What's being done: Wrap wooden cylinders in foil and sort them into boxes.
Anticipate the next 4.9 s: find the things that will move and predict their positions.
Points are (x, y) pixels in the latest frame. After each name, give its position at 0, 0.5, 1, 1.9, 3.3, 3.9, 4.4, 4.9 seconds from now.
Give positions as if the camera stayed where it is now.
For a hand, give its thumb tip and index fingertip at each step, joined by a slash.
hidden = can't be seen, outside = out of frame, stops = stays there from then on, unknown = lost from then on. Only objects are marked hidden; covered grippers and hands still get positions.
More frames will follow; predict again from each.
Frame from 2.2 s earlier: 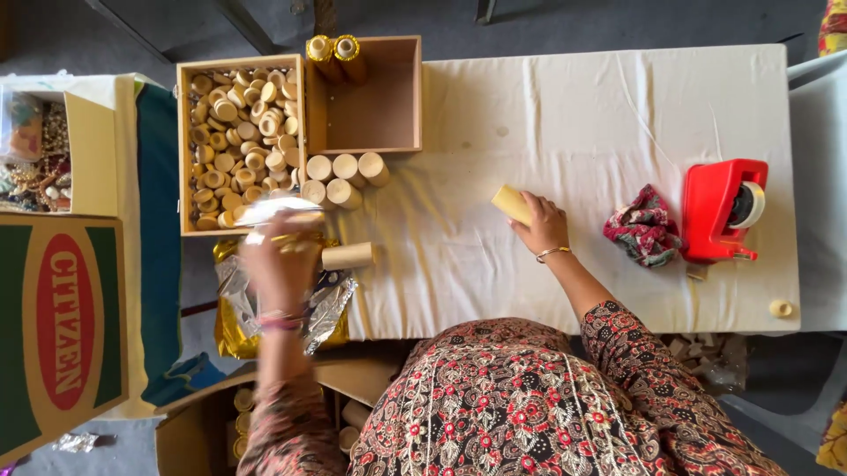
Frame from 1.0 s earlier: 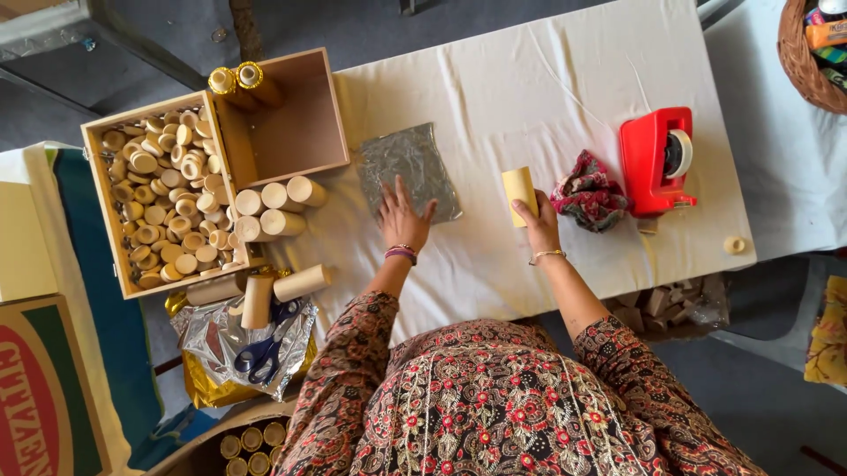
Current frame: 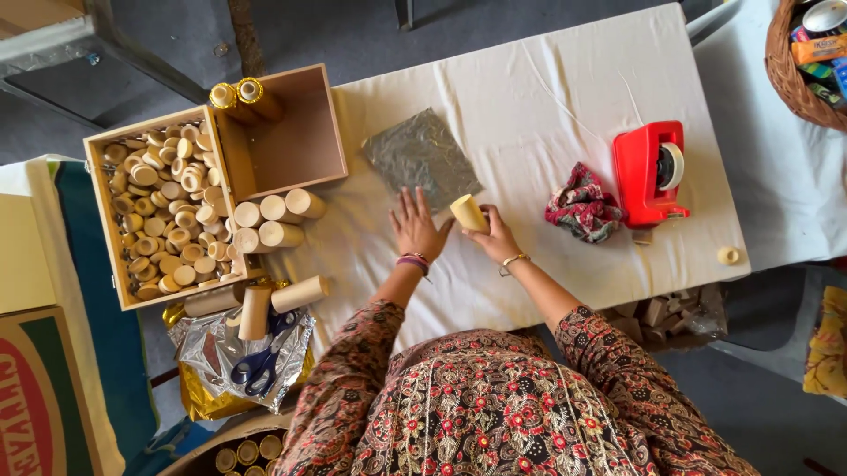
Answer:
wooden cylinder: (470, 216) (441, 208) (430, 206) stops
gold and silver foil sheet: (421, 160) (449, 183) (438, 183) (436, 175) (438, 184) stops
left hand: (453, 219)/(416, 186) (423, 251)/(411, 218) (413, 250)/(420, 241) (419, 215)/(413, 194) (415, 211)/(412, 199) stops
right hand: (464, 231)/(477, 207) (444, 224)/(443, 193) (438, 221)/(428, 192) (439, 212)/(427, 195) (605, 184)/(603, 176) (675, 202)/(677, 203) (668, 222)/(686, 215) (632, 255)/(633, 249)

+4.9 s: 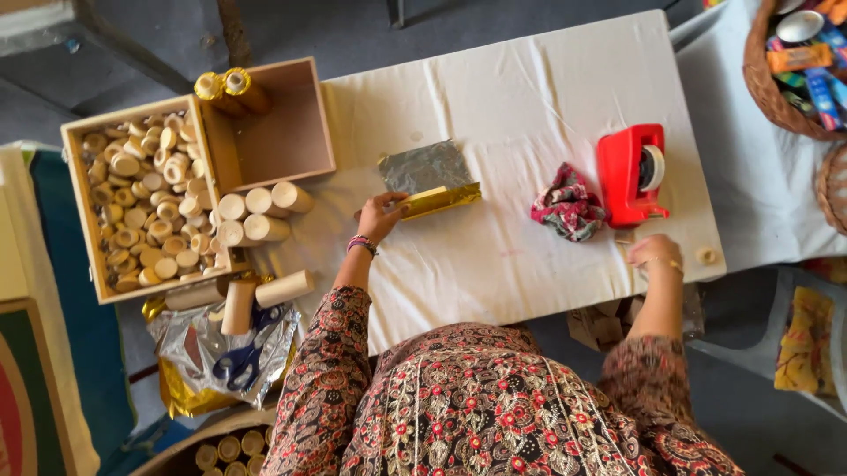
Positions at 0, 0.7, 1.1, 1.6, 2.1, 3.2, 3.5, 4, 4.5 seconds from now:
left hand: (408, 207)/(405, 194) (412, 206)/(407, 195) (413, 205)/(410, 194) (415, 206)/(411, 194) (415, 206)/(411, 194) (410, 211)/(402, 190) (422, 215)/(416, 189) (425, 212)/(418, 194) (419, 219)/(415, 198)
right hand: (623, 249)/(624, 244) (423, 200)/(421, 196) (422, 197)/(421, 194) (423, 195)/(421, 188) (438, 181)/(427, 182) (430, 197)/(417, 189) (436, 197)/(421, 187) (426, 203)/(421, 193) (427, 199)/(424, 186)

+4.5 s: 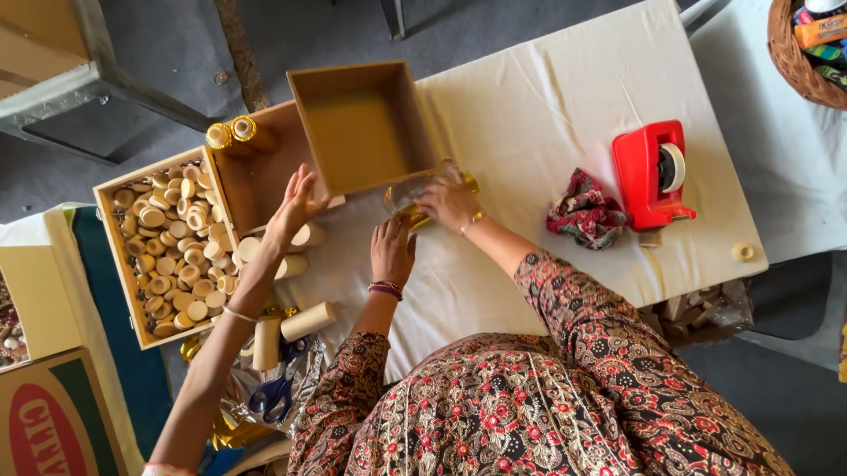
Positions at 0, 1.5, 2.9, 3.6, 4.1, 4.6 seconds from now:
wooden cylinder: (430, 208) (424, 209) (435, 250) (433, 239) (430, 231) (424, 213)
gold and silver foil sheet: (426, 194) (421, 203) (437, 240) (437, 234) (434, 228) (425, 209)
empty wooden box: (363, 128) (386, 122) stops
left hand: (414, 234)/(408, 215) (414, 231)/(411, 218) (342, 297)/(302, 288) (422, 259)/(411, 236) (414, 250)/(408, 224) (424, 240)/(411, 233)
right hand: (422, 214)/(418, 202) (411, 173)/(410, 175) (440, 262)/(429, 238) (433, 246)/(423, 234) (429, 233)/(415, 218) (434, 204)/(437, 174)

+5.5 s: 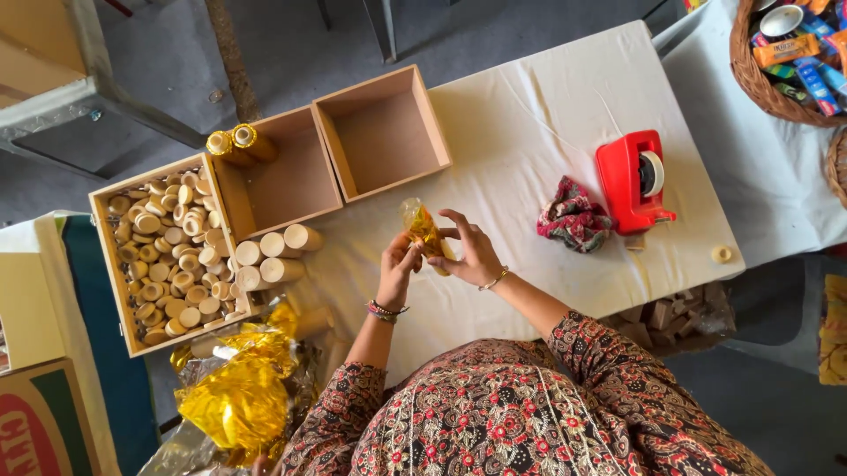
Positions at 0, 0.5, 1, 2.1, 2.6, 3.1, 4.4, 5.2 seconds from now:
wooden cylinder: (425, 235) (427, 251) (429, 251) (438, 248) (436, 247) (434, 243) (441, 256) (422, 253)
gold and silver foil sheet: (422, 230) (424, 248) (426, 249) (436, 246) (434, 244) (433, 241) (441, 256) (422, 253)
left hand: (419, 244)/(423, 230) (418, 245)/(420, 241) (417, 246)/(421, 240) (233, 248)/(215, 245) (211, 252)/(203, 253) (215, 284)/(215, 283) (436, 275)/(428, 245) (407, 253)/(419, 241)
right hand: (430, 263)/(444, 210) (433, 272)/(427, 243) (433, 271)/(428, 241) (440, 265)/(439, 242) (438, 264)/(436, 238) (434, 262)/(436, 237) (437, 274)/(437, 240) (429, 271)/(420, 242)

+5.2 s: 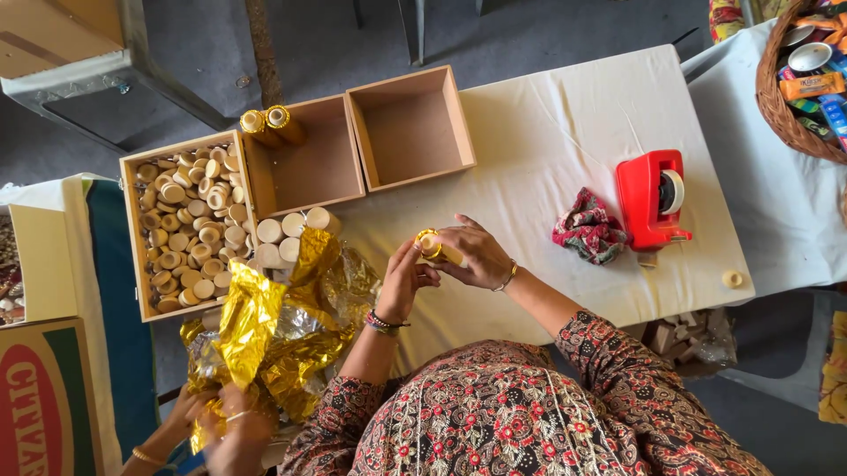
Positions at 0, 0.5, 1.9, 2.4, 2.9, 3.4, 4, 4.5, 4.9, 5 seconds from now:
wooden cylinder: (434, 249) (423, 236) (463, 297) (401, 232) (292, 129) (286, 114) (304, 113) stops
gold and silver foil sheet: (434, 249) (423, 236) (463, 297) (401, 232) (292, 129) (286, 114) (304, 113) stops
small round wooden cap: (427, 242) (421, 222) (444, 292) (383, 228) (287, 119) (281, 104) (297, 103) stops
gold and silver foil sheet: hidden (315, 254) (315, 254) (315, 254) (315, 254) (315, 254) (315, 254) (338, 252) (394, 251) (399, 248)
wooden cylinder: (323, 221) (323, 221) hidden hidden hidden hidden hidden hidden (356, 248) (353, 247)
left hand: (420, 247)/(432, 238) (426, 249)/(405, 201) (443, 331)/(460, 250) (397, 261)/(392, 227) (309, 141)/(286, 131) (305, 125)/(282, 128) (283, 175)/(269, 169) (335, 280)/(313, 260) (390, 281)/(396, 263) (406, 279)/(425, 258)
right hand: (439, 267)/(434, 237) (425, 252)/(437, 193) (485, 299)/(437, 292) (447, 235)/(410, 216) (521, 235)/(503, 219) (521, 260)/(501, 261) (520, 264)/(502, 271) (502, 266)/(492, 270) (450, 265)/(448, 246) (442, 259)/(444, 233)

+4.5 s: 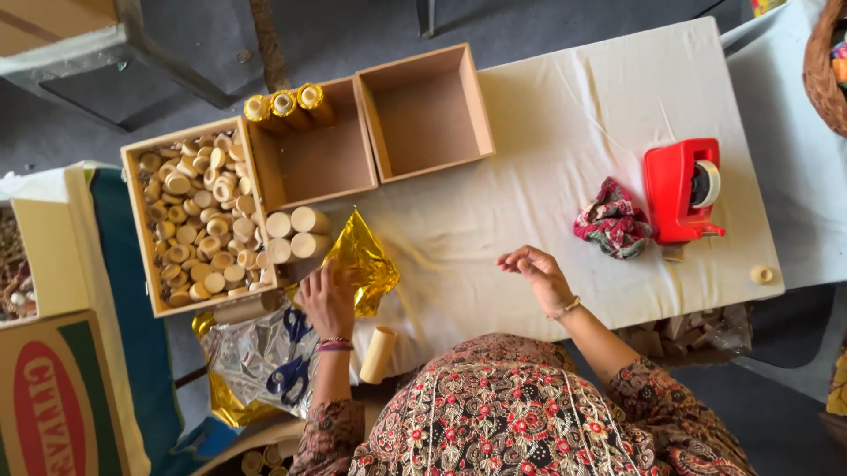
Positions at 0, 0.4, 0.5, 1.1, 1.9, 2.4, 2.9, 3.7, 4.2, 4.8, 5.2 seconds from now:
gold and silver foil sheet: (360, 262) (416, 258) (422, 256) (469, 236) (469, 231) (470, 216) (454, 239) (451, 227) (451, 227) (451, 227) (448, 213)
wooden cylinder: hidden (372, 247) (370, 247) (370, 247) (370, 247) (370, 247) (370, 247) (460, 242) (444, 253) (444, 251) (439, 240)
left hand: (349, 274)/(327, 255) (404, 275)/(410, 257) (421, 273)/(441, 254) (452, 242)/(443, 232) (466, 250)/(448, 213) (446, 249)/(438, 222) (420, 240)/(412, 210) (441, 254)/(422, 228) (446, 282)/(409, 235) (435, 276)/(440, 266) (428, 245)/(426, 239)
right hand: (521, 263)/(509, 267) (467, 261)/(463, 241) (459, 256)/(459, 226) (475, 212)/(484, 194) (467, 266)/(467, 230) (477, 264)/(474, 246) (469, 283)/(462, 231) (456, 256)/(457, 223) (455, 262)/(443, 234) (456, 256)/(440, 227) (455, 250)/(449, 231)

